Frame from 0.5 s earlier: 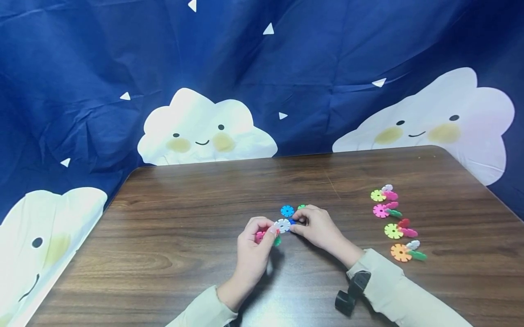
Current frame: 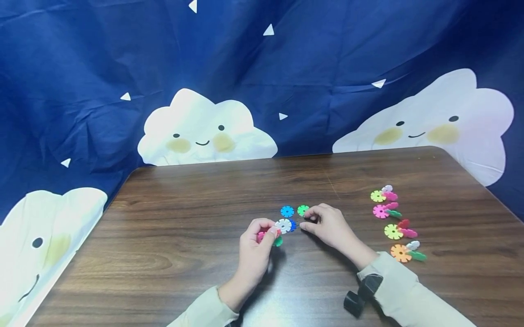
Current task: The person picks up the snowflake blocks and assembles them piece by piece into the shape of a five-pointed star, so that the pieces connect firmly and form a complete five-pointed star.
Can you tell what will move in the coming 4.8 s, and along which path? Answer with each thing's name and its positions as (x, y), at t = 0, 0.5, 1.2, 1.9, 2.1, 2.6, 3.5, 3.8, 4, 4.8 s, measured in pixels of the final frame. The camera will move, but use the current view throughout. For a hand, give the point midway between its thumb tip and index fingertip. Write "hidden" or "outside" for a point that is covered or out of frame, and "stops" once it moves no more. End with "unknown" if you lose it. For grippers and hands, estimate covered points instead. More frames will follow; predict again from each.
pink, red and green snowflake cluster: (267, 236) (267, 237) (267, 237) (267, 237) (269, 238) (275, 241) (279, 244) (278, 244) (278, 243) (274, 236)
white snowflake block: (283, 225) (281, 225) (281, 225) (282, 226) (285, 228) (294, 233) (300, 240) (298, 240) (297, 240) (294, 230)
orange, white and green snowflake cluster: (407, 252) (407, 252) (403, 247) (406, 253) (395, 242) (333, 216) (315, 222) (313, 223) (314, 224) (307, 211)
left hand: (283, 227) (281, 228) (284, 231) (285, 232) (287, 234) (297, 237) (302, 241) (300, 241) (298, 241) (295, 231)
right hand: (309, 220) (350, 223) (402, 245) (406, 250) (391, 240) (330, 216) (313, 219) (310, 221) (311, 222) (308, 215)

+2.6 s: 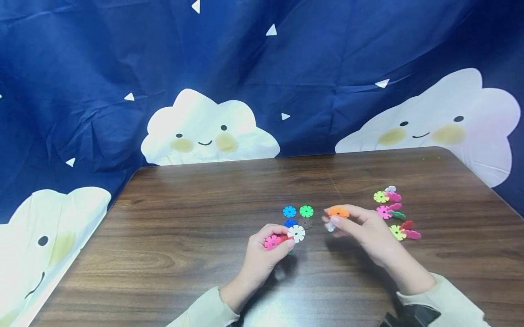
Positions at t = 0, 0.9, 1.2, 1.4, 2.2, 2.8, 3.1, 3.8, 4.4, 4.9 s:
pink, red and green snowflake cluster: (277, 242) (281, 244) (280, 244) (280, 243) (276, 236) (275, 235) (289, 237) (320, 260) (318, 265) (316, 266)
white snowflake block: (296, 233) (302, 241) (301, 240) (300, 240) (297, 230) (295, 226) (300, 224) (307, 246) (307, 251) (306, 252)
orange, white and green snowflake cluster: (336, 217) (316, 223) (315, 224) (316, 225) (309, 212) (307, 207) (308, 205) (291, 239) (287, 245) (286, 245)
left hand: (299, 238) (304, 242) (302, 242) (300, 241) (298, 232) (295, 228) (288, 226) (303, 235) (305, 246) (304, 248)
right hand: (333, 216) (315, 220) (312, 222) (313, 223) (310, 215) (306, 227) (311, 225) (312, 245) (310, 243) (299, 223)

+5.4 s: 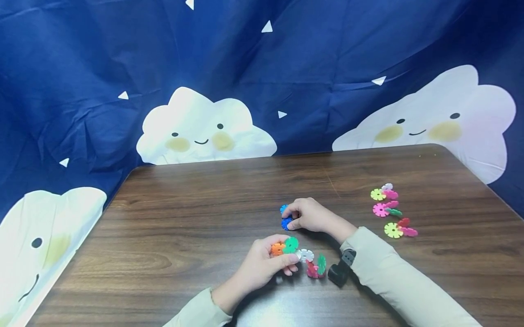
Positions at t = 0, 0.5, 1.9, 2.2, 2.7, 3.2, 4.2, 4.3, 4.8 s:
pink, red and green snowflake cluster: (316, 268) (312, 259) (308, 252) (309, 251) (310, 252) (303, 252) stops
white snowflake block: (306, 255) (303, 249) (301, 242) (303, 241) (298, 241) (294, 241) stops
orange, white and green snowflake cluster: (285, 248) (283, 244) (281, 238) (284, 239) (287, 240) (273, 238) (267, 236) stops
dark blue snowflake block: (287, 223) (289, 221) (299, 228) (299, 229) (302, 233) (289, 229) (283, 226) stops
yellow, red and pink snowflake cluster: (400, 229) (400, 229) (400, 229) (400, 229) (400, 229) (400, 231) (401, 234) (401, 233) (388, 229)
left hand: (304, 251) (302, 247) (301, 237) (304, 236) (310, 237) (296, 233) (289, 229) stops
right hand: (292, 223) (294, 220) (303, 229) (304, 231) (307, 233) (368, 217) (403, 236) (402, 236) (386, 231)

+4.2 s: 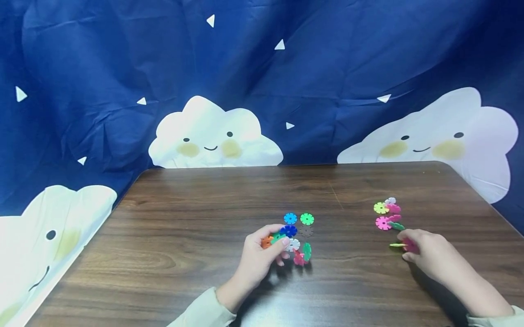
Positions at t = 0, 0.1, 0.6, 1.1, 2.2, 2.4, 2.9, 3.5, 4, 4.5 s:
pink, red and green snowflake cluster: (302, 256) (302, 256) (304, 258) (306, 261) (305, 271) (304, 271) (304, 268) (307, 260) (305, 245) (311, 241)
white snowflake block: (293, 244) (294, 245) (295, 246) (296, 246) (301, 256) (300, 255) (300, 252) (301, 246) (294, 234) (296, 233)
orange, white and green snowflake cluster: (273, 241) (273, 241) (274, 240) (275, 240) (284, 247) (282, 246) (283, 245) (282, 240) (271, 233) (271, 235)
dark blue snowflake block: (289, 231) (289, 231) (290, 231) (291, 229) (300, 237) (299, 236) (298, 235) (297, 229) (283, 218) (282, 217)
yellow, red and pink snowflake cluster: (404, 245) (404, 245) (391, 239) (342, 217) (312, 219) (311, 219) (312, 219) (309, 214) (285, 201) (278, 200)
left hand: (294, 235) (295, 235) (296, 235) (297, 234) (306, 244) (306, 243) (305, 241) (303, 235) (287, 222) (287, 223)
right hand: (406, 248) (405, 248) (390, 242) (342, 222) (315, 221) (313, 222) (312, 222) (311, 215) (304, 229) (302, 240)

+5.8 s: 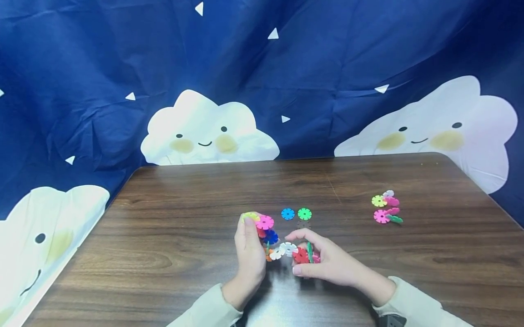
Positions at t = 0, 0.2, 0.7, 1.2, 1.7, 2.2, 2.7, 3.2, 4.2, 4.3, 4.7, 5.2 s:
pink, red and green snowflake cluster: (306, 255) (306, 256) (305, 264) (305, 264) (309, 266) (310, 267) (309, 266) (310, 265) (311, 264) (312, 265) (310, 261) (324, 264)
white snowflake block: (289, 249) (288, 250) (286, 253) (286, 255) (291, 256) (292, 256) (292, 256) (293, 255) (298, 254) (299, 255) (298, 252) (310, 257)
orange, white and green snowflake cluster: (272, 253) (270, 254) (269, 255) (269, 257) (273, 257) (274, 257) (274, 257) (276, 256) (281, 258) (282, 257) (281, 256) (290, 265)
dark blue snowflake block: (271, 237) (270, 237) (268, 239) (269, 241) (274, 242) (275, 242) (275, 242) (277, 241) (283, 244) (284, 244) (285, 242) (291, 248)
yellow, red and pink snowflake cluster: (259, 223) (258, 223) (257, 224) (259, 225) (264, 226) (266, 226) (266, 227) (268, 226) (274, 230) (275, 230) (276, 231) (279, 238)
brown snowflake block: (304, 225) (304, 225) (304, 225) (304, 224) (304, 225) (305, 225) (308, 215) (302, 217) (295, 229) stops
left hand: (262, 218) (261, 218) (261, 219) (262, 220) (268, 219) (270, 220) (270, 221) (272, 221) (279, 222) (281, 223) (282, 223) (287, 225)
right hand: (297, 254) (300, 252) (312, 227) (309, 225) (309, 226) (311, 226) (313, 219) (309, 219) (299, 233) stops

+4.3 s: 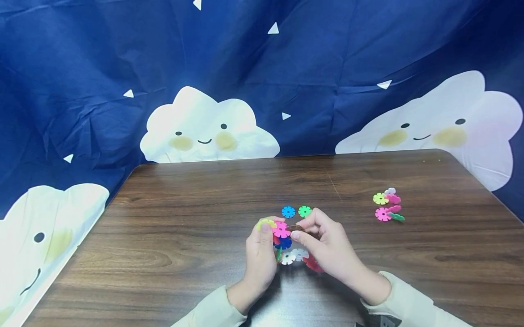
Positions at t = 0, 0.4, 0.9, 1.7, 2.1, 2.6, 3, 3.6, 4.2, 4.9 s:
pink, red and green snowflake cluster: (313, 264) (311, 261) (325, 263) (326, 261) (327, 253) stops
white snowflake block: (300, 254) (299, 252) (311, 257) (312, 254) (309, 251) stops
orange, white and green snowflake cluster: (282, 257) (282, 255) (290, 264) stops
yellow, red and pink snowflake cluster: (275, 229) (276, 230) (279, 237) stops
left hand: (281, 222) (283, 222) (288, 224) (294, 229) stops
right hand: (300, 232) (301, 231) (300, 229) (301, 226) (323, 213) (371, 203) (384, 207) (388, 214) (395, 217) (392, 212)

